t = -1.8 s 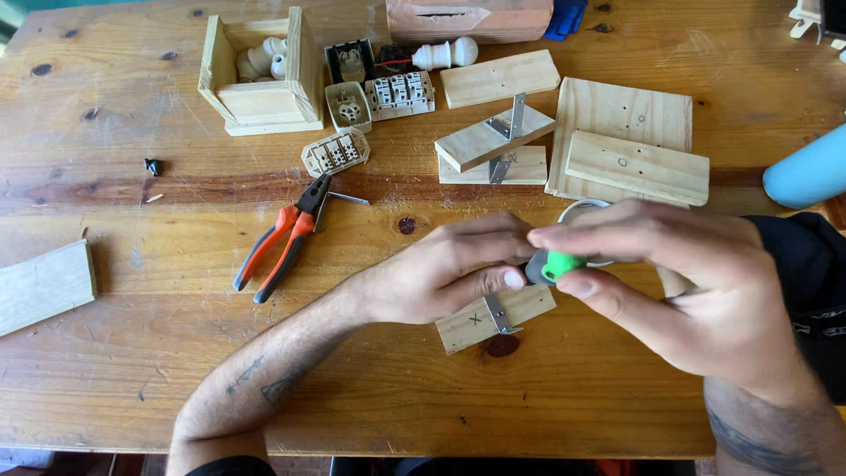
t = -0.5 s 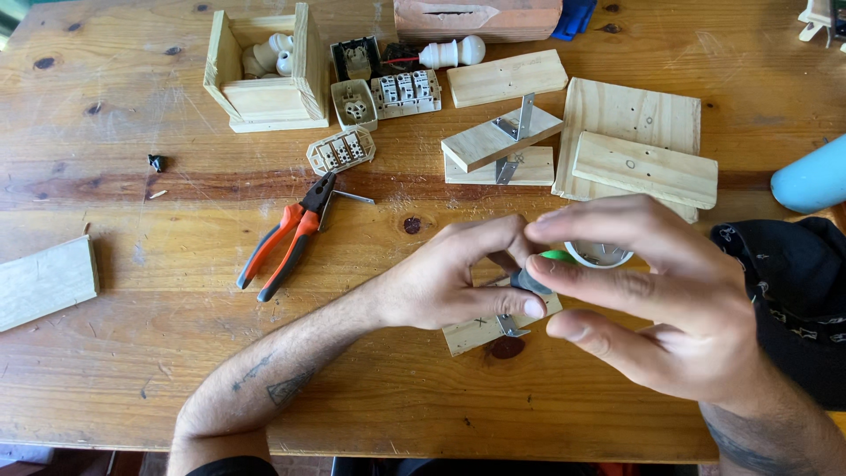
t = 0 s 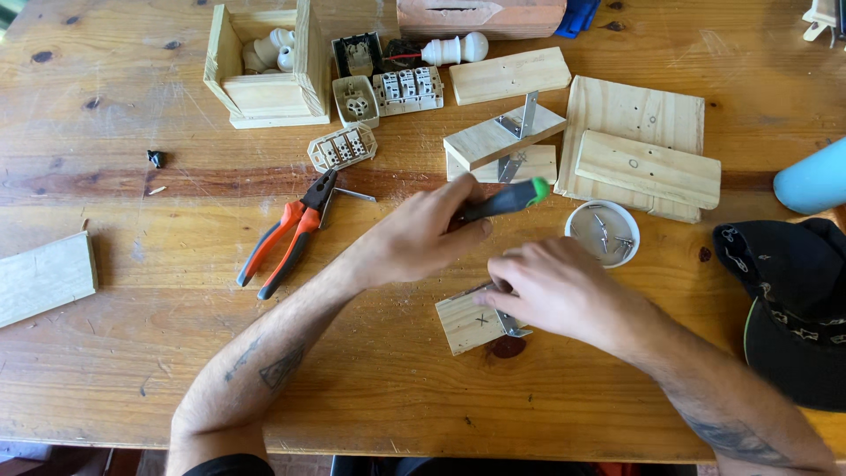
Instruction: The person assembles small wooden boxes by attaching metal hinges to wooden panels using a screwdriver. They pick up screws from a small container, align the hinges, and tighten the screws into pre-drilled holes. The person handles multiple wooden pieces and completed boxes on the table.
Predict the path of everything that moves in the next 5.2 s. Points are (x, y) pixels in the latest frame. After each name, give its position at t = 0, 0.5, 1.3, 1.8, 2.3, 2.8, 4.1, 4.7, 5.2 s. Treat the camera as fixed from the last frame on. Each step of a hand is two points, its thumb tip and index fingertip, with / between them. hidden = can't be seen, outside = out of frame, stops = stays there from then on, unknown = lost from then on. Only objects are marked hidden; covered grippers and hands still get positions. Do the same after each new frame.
screwdriver with green and gray handle: (482, 208) (474, 217) (473, 226) (475, 227) (481, 219) (481, 220) (796, 169) (807, 164) (790, 179)
small wooden panel marked with an X: (485, 316) (491, 306) (496, 298) (506, 296) (506, 296) (506, 296) (530, 299) (513, 293) (503, 294)
metal L-shaped bracket: (510, 324) (511, 319) (506, 298) (510, 297) (510, 297) (510, 297) (509, 303) (503, 301) (499, 299)
left hand: (488, 223)/(479, 210) (475, 230)/(476, 220) (476, 272)/(467, 241) (481, 248)/(469, 230) (471, 225)/(465, 213) (471, 226)/(464, 217) (534, 290)/(515, 277) (496, 308)/(492, 297) (489, 308)/(475, 296)
right hand: (484, 292)/(506, 286) (502, 287)/(496, 281) (526, 277)/(523, 275) (660, 174)/(652, 171) (758, 76)/(801, 61) (762, 76)/(815, 53) outside outside outside

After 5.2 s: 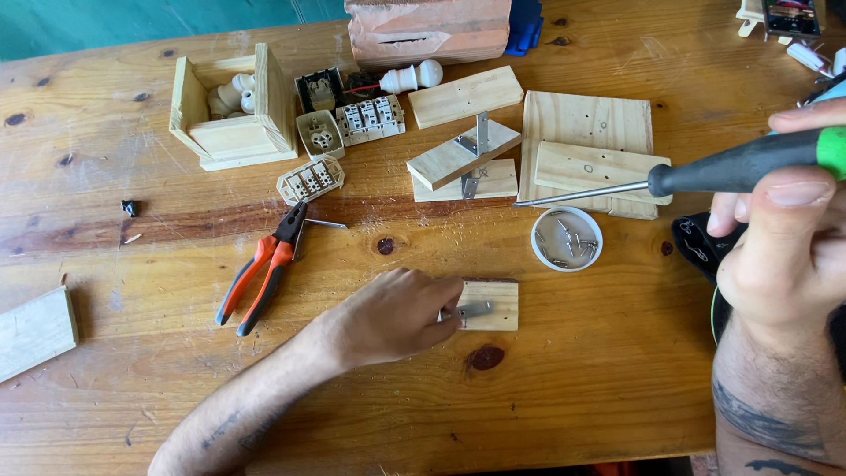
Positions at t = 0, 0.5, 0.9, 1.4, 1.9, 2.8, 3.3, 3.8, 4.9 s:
screwdriver with green and gray handle: (701, 175) (690, 182) (689, 209) (686, 217) (549, 264) (530, 243) (519, 240) (529, 241) (513, 264)
small wooden panel marked with an X: (476, 305) (475, 338) (465, 345) (489, 320) (495, 290) stops
metal L-shaped bracket: (473, 311) (466, 330) (460, 343) (470, 311) (490, 283) stops
left hand: (460, 320)/(445, 310) (431, 328)/(466, 294) (427, 295)/(447, 286) (471, 352)/(475, 294) (476, 327)/(466, 263) (488, 324)/(477, 259) stops
right hand: (803, 168)/(769, 128) (796, 179)/(759, 135) (793, 211)/(757, 185) (782, 229)/(752, 178) (554, 271)/(572, 229) (511, 260)/(552, 206) (526, 261)/(508, 210) (551, 247)/(533, 203) (528, 277)/(518, 242)

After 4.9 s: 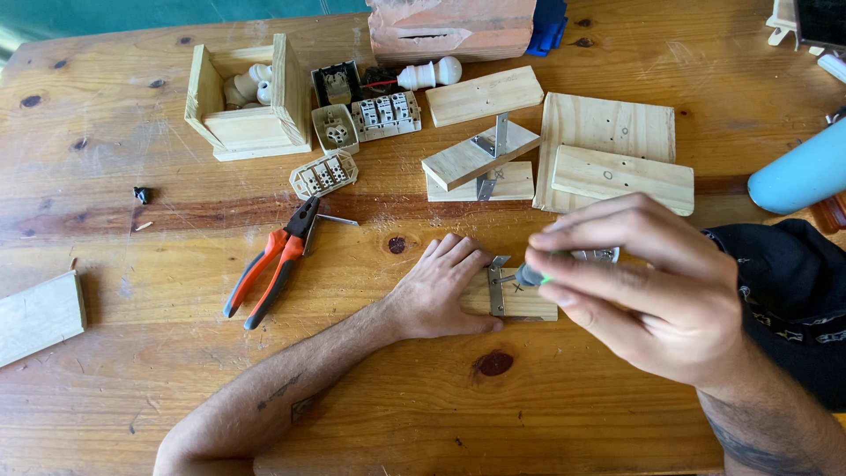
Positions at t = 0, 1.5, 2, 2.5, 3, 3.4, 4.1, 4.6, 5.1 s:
screwdriver with green and gray handle: (531, 275) (543, 265) (649, 286) (602, 298) (600, 295) (720, 273) (602, 288) (800, 190) (559, 115)
small wooden panel marked with an X: (506, 294) (506, 294) (484, 296) (475, 294) (473, 295) (505, 294) (476, 295) (626, 173) (636, 175)
metal L-shaped bracket: (496, 287) (495, 288) (495, 287) (495, 265) (498, 262) (492, 284) (399, 240) (343, 213) (331, 211)
left hand: (499, 329)/(492, 263) (499, 330)/(491, 261) (497, 331)/(489, 266) (497, 321)/(488, 269) (498, 318)/(487, 271) (503, 298)/(489, 267) (346, 224)/(359, 217) (321, 208)/(331, 198) (322, 196)/(333, 196)
right hand: (546, 288)/(539, 252) (551, 280)/(535, 234) (493, 287)/(518, 289) (505, 286)/(498, 284) (510, 286)/(498, 287) (567, 258)/(556, 256) (476, 340)/(476, 258) (612, 205)/(620, 142) (528, 133)/(533, 105)

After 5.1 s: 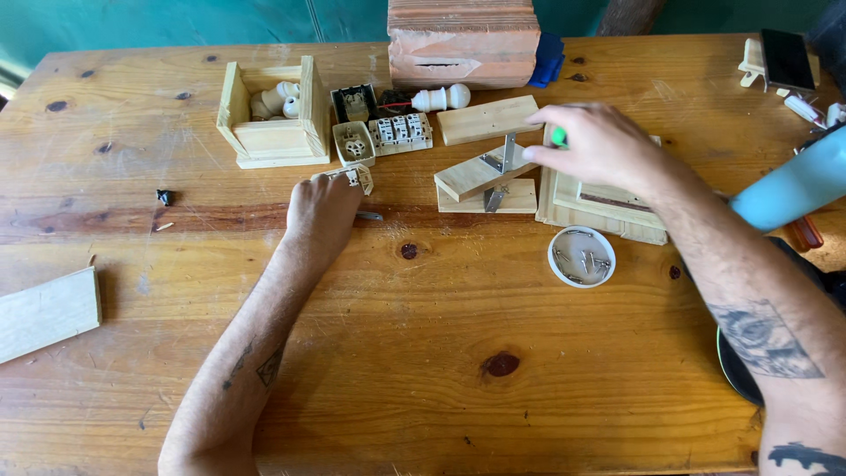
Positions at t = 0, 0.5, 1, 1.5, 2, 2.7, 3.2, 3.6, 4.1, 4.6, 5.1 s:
screwdriver with green and gray handle: (560, 136) (556, 173) (548, 313) (540, 280) (546, 266) (539, 257) (538, 251) (543, 254) (542, 258) (553, 239) (553, 240)
square-marked wooden panel with metal bracket: (486, 169) (493, 157) (489, 308) (498, 319) (515, 308) stops
left hand: (338, 204)/(348, 205) (382, 175)/(379, 176) (464, 245)/(466, 241) (480, 358)/(483, 278) (504, 329)/(495, 277) (504, 328)/(494, 279) (501, 328)/(489, 275) (507, 323)/(495, 285) (505, 338)/(495, 285) (499, 336)/(497, 286) (499, 336)/(499, 286)
right hand: (534, 151)/(537, 127) (524, 173)/(516, 173) (523, 309)/(523, 309) (504, 280)/(500, 283) (609, 228)/(598, 270) (602, 220)/(592, 260) (556, 256)/(561, 240) (537, 269)/(562, 242) (540, 272)/(559, 247) (535, 256)/(562, 221) (555, 250)/(572, 226)

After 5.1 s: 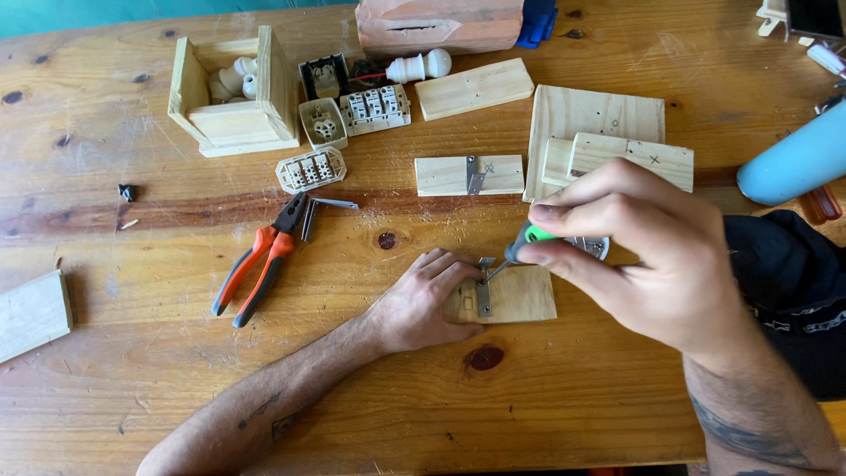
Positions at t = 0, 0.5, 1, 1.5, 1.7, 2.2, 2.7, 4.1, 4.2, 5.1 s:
screwdriver with green and gray handle: (524, 242) (504, 295) (507, 269) (515, 267) (519, 266) (510, 272) (512, 263) (513, 270) (512, 265) (509, 273)
square-marked wooden panel with metal bracket: (500, 295) (481, 304) (498, 299) stops
right hand: (527, 252)/(545, 226) (501, 325)/(502, 302) (513, 289)/(514, 255) (520, 275)/(519, 237) (538, 278)/(501, 245) (527, 283)/(510, 250) (517, 274)/(518, 247) (520, 285)/(510, 260) (520, 276)/(512, 251) (520, 282)/(513, 265)

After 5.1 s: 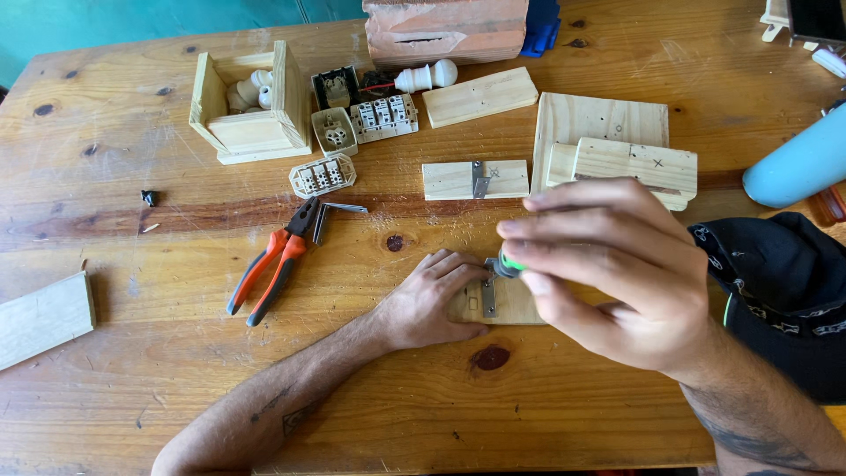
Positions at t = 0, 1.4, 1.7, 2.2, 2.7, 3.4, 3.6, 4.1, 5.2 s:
screwdriver with green and gray handle: (506, 263) (597, 279) (590, 279) (686, 260) (600, 206) (526, 294) (526, 291) (515, 287) (524, 286)
square-marked wooden panel with metal bracket: (498, 299) (472, 288) (472, 289) (496, 280) (498, 279) (502, 293) (501, 293) (488, 295) (498, 296)
left hand: (489, 331)/(491, 275) (480, 315)/(463, 261) (479, 317)/(463, 263) (481, 317)/(463, 265) (485, 315)/(479, 274) (490, 327)/(487, 288) stops
right hand: (517, 272)/(510, 255) (484, 275)/(495, 276) (488, 273)/(495, 269) (533, 251)/(530, 249) (539, 220)/(559, 224) (595, 275)/(590, 309) (585, 261)/(587, 298) (485, 306)/(484, 251) (533, 293)/(507, 246)

